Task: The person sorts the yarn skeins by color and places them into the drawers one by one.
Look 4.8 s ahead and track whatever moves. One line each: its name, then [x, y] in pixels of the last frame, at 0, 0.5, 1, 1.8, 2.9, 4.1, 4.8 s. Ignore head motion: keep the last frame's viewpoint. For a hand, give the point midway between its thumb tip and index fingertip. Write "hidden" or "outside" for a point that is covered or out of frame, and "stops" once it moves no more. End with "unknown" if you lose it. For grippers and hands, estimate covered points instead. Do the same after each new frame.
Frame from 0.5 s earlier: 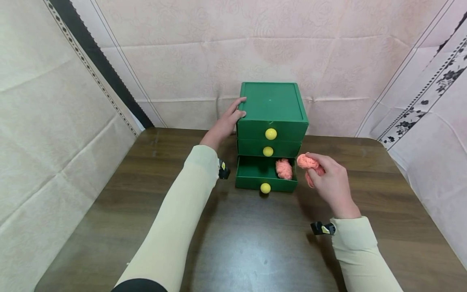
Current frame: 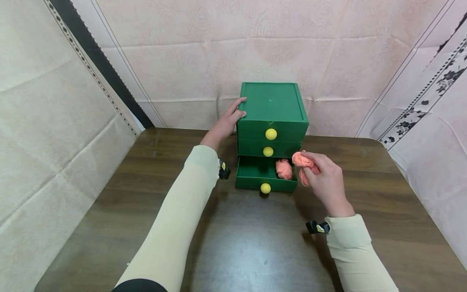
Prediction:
coral pink yarn skein: [305, 166] [300, 167] [293, 166] [278, 164] [264, 166] [254, 171] [254, 170]
right hand: [301, 160] [299, 158] [290, 161] [276, 161] [262, 165] [264, 173] [261, 186]

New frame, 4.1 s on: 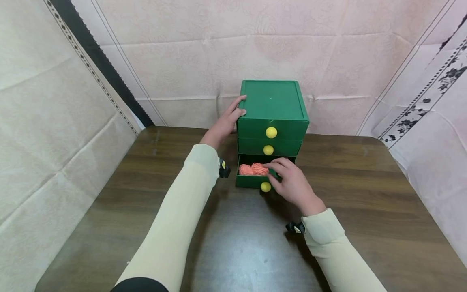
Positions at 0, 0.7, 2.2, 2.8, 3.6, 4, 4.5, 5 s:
coral pink yarn skein: [254, 170] [254, 169] [254, 169] [254, 165] [255, 158] hidden hidden hidden
green drawer with yellow knob: [266, 176] [266, 176] [266, 175] [266, 171] [266, 165] [265, 164] stops
right hand: [264, 172] [261, 185] [263, 188] [263, 182] [261, 173] [262, 170] [262, 167] [262, 165]

